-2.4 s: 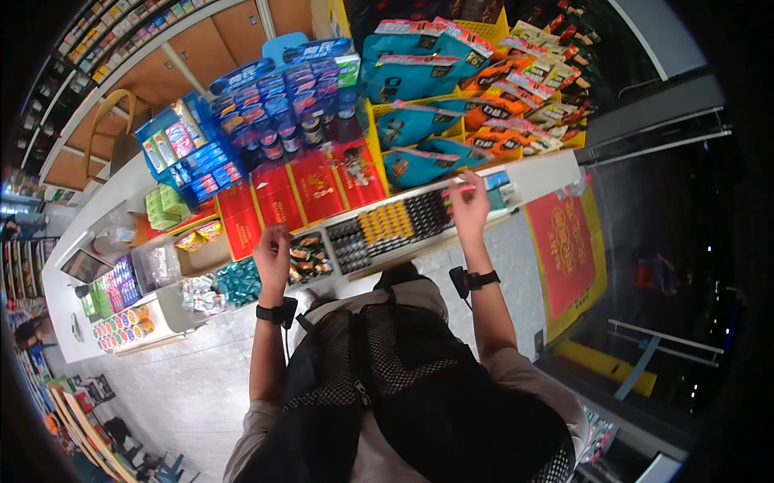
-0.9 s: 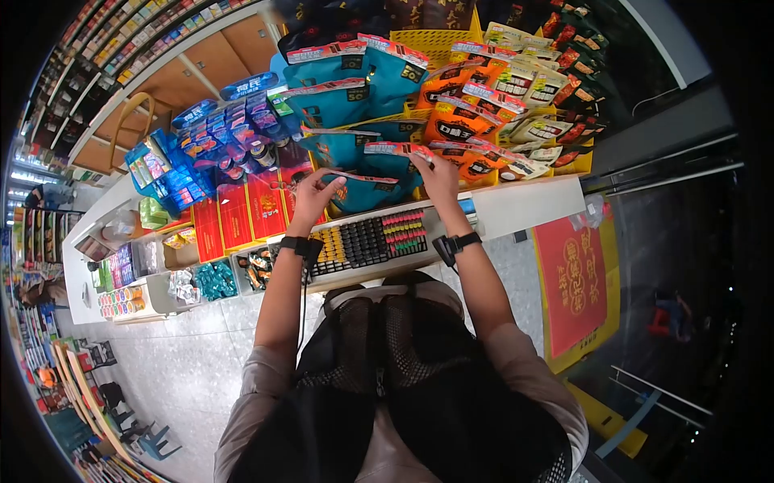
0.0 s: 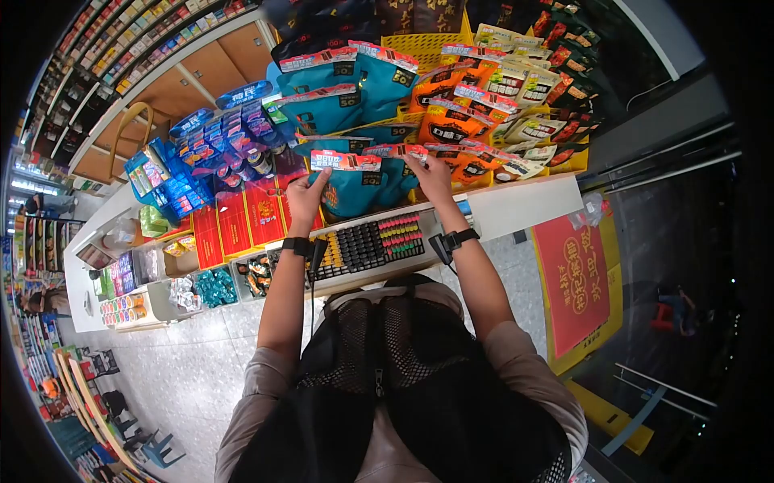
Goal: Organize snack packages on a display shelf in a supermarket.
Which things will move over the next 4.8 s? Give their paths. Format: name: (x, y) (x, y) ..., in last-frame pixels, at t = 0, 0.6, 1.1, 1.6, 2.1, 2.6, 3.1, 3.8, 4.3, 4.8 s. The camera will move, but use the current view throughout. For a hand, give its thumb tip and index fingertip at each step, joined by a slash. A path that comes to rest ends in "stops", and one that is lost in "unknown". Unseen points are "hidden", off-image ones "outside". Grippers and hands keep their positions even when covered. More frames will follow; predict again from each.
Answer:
teal snack pouch: (351, 185) (351, 184) (312, 192) (273, 219) (398, 201) (403, 169) (387, 176) (380, 191) stops
teal snack pouch: (395, 173) (396, 172) (382, 182) (346, 190) (337, 191) (343, 201) stops
teal snack pouch: (333, 144) (333, 144) (333, 144) (333, 144) (333, 144) (333, 144) (333, 144) (333, 157) (249, 207) (245, 198)
teal snack pouch: (385, 133) (385, 133) (385, 133) (385, 133) (385, 133) (385, 133) (385, 133) (385, 133) (363, 137) (332, 148)
left hand: (327, 169)/(328, 184) (328, 169)/(329, 184) (273, 189)/(283, 196) (226, 220)/(240, 229) (332, 196)/(331, 193) (317, 190)/(315, 187) (317, 191)/(316, 186) (303, 144)/(304, 143) (221, 214)/(221, 212) (204, 214)/(204, 211)
right hand: (404, 158)/(417, 170) (406, 156)/(410, 162) (398, 177)/(410, 188) (361, 193)/(371, 190) (416, 218)/(419, 201) (416, 180)/(420, 181) (402, 174)/(404, 172) (411, 187)/(414, 169) (378, 120)/(383, 112) (344, 149)/(360, 119)

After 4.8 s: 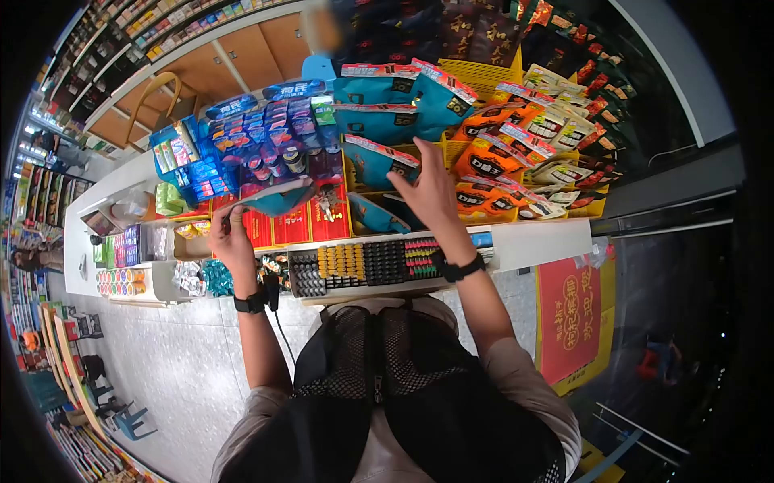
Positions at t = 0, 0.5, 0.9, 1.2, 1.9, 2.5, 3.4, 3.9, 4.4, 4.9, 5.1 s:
teal snack pouch: (279, 197) (461, 186) (439, 149) (422, 160) stops
teal snack pouch: (375, 122) (375, 122) (375, 122) (375, 122) (371, 123) (492, 74) (392, 75) (383, 78) (374, 90) (370, 94) (367, 95)
teal snack pouch: (376, 85) (376, 85) (376, 85) (376, 85) (376, 85) (377, 97) (386, 133) (385, 127) (383, 126) stops
left hand: (236, 207)/(235, 204) (370, 212)/(363, 192) (316, 221)/(315, 213) (287, 216)/(287, 211) (299, 222)/(303, 221) (354, 86)/(334, 61) (360, 131)/(355, 128) (362, 124)/(356, 121) (363, 123)/(353, 118) (357, 125)/(346, 119) (350, 122)/(340, 119)
right hand: (395, 169)/(415, 142) (478, 214)/(482, 190) (453, 169)/(452, 171) (437, 171)/(449, 157) (400, 115)/(402, 109) (542, 104)/(541, 100) (418, 72)/(417, 70) (403, 66)/(400, 61) (392, 99)/(379, 67) (390, 90)/(372, 84) (382, 95)/(366, 82)

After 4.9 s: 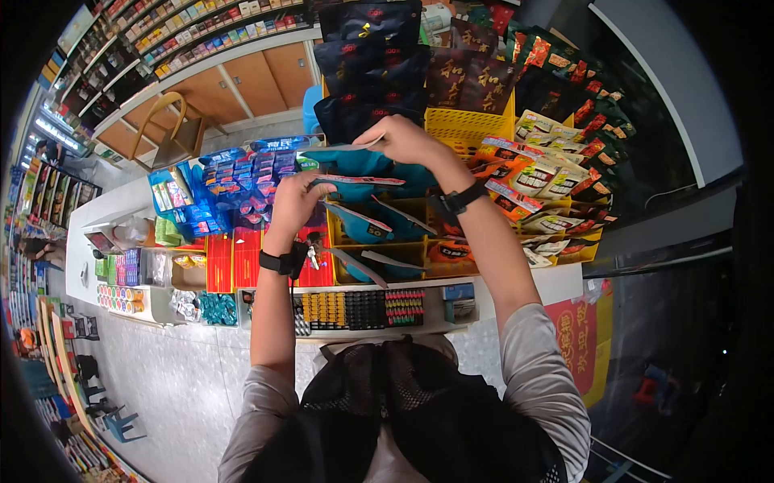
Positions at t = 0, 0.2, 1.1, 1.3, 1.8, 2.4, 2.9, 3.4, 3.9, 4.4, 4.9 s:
teal snack pouch: (345, 162) (342, 162) (347, 131) (353, 144) (358, 140) stops
teal snack pouch: (357, 188) (355, 187) (357, 177) (355, 173) (375, 177) (375, 171) (406, 161) (399, 153) (413, 146) (403, 152) (403, 152)
teal snack pouch: (414, 178) (414, 178) (414, 178) (414, 178) (420, 152) (483, 112) (520, 166) (454, 191) (390, 180) (345, 184) (351, 184)
left hand: (335, 187)/(326, 179) (330, 183)/(322, 178) (335, 152)/(325, 162) (312, 173)/(324, 163) (347, 157)/(349, 150) (351, 156)/(349, 151) (395, 143)/(398, 133) (376, 150)/(380, 140) (342, 149)/(351, 141) (335, 196)/(324, 172) (335, 193)/(315, 180)
right hand: (370, 149)/(353, 143) (363, 154)/(348, 139) (384, 166)/(382, 162) (381, 163)/(382, 159) (430, 155)/(440, 133) (525, 125)/(534, 114) (569, 199)/(578, 190) (503, 196)/(504, 181) (434, 171)/(419, 157) (365, 185)/(346, 167) (370, 201)/(363, 168)

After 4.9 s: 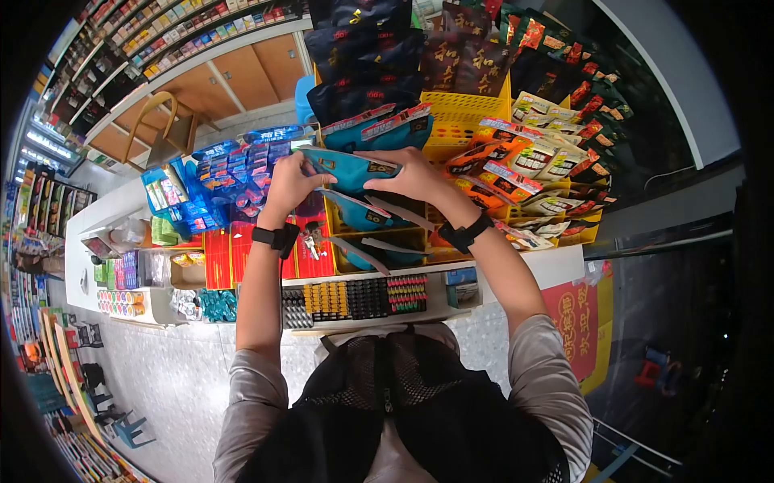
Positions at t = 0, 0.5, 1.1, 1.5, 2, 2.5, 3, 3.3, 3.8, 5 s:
orange snack pouch: (452, 235) (452, 235) (452, 235) (452, 235) (452, 235) (452, 235) (452, 235) (456, 233) (460, 258) (515, 272)
orange snack pouch: (484, 235) (484, 235) (484, 235) (484, 235) (484, 235) (484, 235) (496, 234) (505, 235) (487, 231) (496, 233)
left hand: (331, 181)/(311, 168) (331, 168)/(311, 159) (331, 170)/(310, 150) (342, 171)/(309, 125) (338, 170)/(312, 136) (296, 210)/(287, 206) (464, 238)/(465, 218) (463, 226)/(459, 221) (455, 273)/(463, 265) (519, 257)/(525, 250)
right hand: (368, 187)/(359, 154) (361, 172)/(366, 156) (369, 166)/(377, 166) (381, 167)/(385, 164) (372, 180)/(375, 168) (492, 229)/(489, 227) (512, 236)/(525, 213) (530, 239)/(534, 220) (503, 224)/(500, 221) (530, 287)/(526, 266)

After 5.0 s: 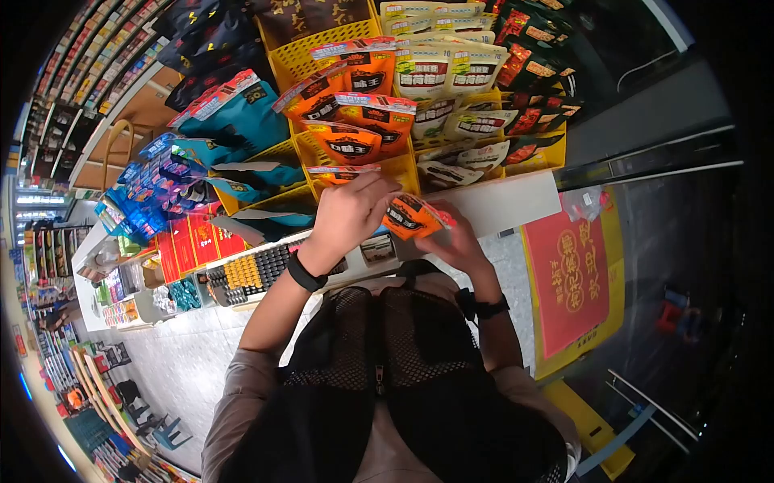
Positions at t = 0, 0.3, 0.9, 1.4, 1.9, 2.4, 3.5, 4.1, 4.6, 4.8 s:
orange snack pouch: (414, 217) (435, 206) (388, 171) (395, 195) stops
orange snack pouch: (340, 176) (357, 182) (340, 192) stops
orange snack pouch: (345, 142) (345, 142) (345, 142) (344, 143) (348, 155) (337, 161) (413, 130) (363, 140) (357, 126) (357, 126)
orange snack pouch: (379, 120) (379, 120) (379, 120) (379, 120) (379, 120) (344, 133) (330, 124) (333, 152) (327, 147) (327, 147)
left hand: (385, 199)/(394, 189) (343, 179)/(338, 159) (323, 188)/(319, 186) (314, 141)/(313, 121) (322, 161)/(317, 159) (311, 183)/(313, 175) (315, 124)/(309, 113) (312, 146)/(314, 139) (289, 98)/(265, 77) (295, 109)/(284, 96)
right hand: (418, 236)/(420, 208) (452, 209)/(449, 201) (413, 161)/(409, 160) (432, 200)/(440, 183) (418, 122)/(428, 98) (355, 116)/(349, 110) (452, 147)/(450, 129) (392, 138)/(389, 126) (377, 47)/(393, 13) (368, 68)/(372, 46)

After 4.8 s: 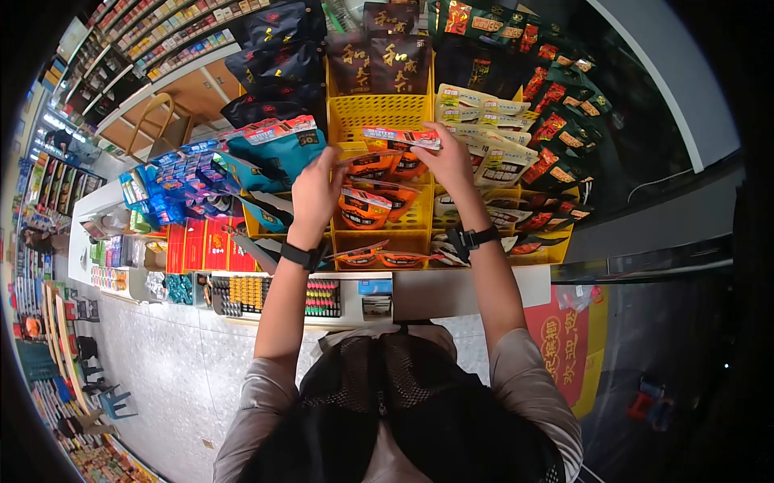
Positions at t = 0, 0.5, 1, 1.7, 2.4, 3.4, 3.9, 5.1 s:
orange snack pouch: (368, 164) (380, 168) (376, 168) (415, 138) (406, 147) stops
orange snack pouch: (405, 151) (377, 138) (380, 147) (337, 142) (351, 154) stops
brown pouch with gold lettering: (400, 65) (400, 65) (400, 65) (400, 65) (397, 63) (362, 64) (368, 52) (343, 56)
brown pouch with gold lettering: (351, 66) (351, 66) (351, 66) (351, 66) (351, 66) (390, 56) (413, 51) (398, 69)
left hand: (343, 168)/(337, 153) (356, 168)/(364, 161) (363, 141)/(370, 125) (307, 134)/(308, 129) (315, 201)/(311, 191) (302, 233)/(302, 225) (327, 74)/(330, 70) (345, 67)/(343, 67)
right hand: (415, 147)/(424, 126) (399, 139)/(403, 127) (386, 166)/(405, 142) (445, 131)/(443, 123) (421, 59)/(422, 37) (369, 44)/(368, 40) (438, 38)/(438, 34) (425, 56)/(415, 40)

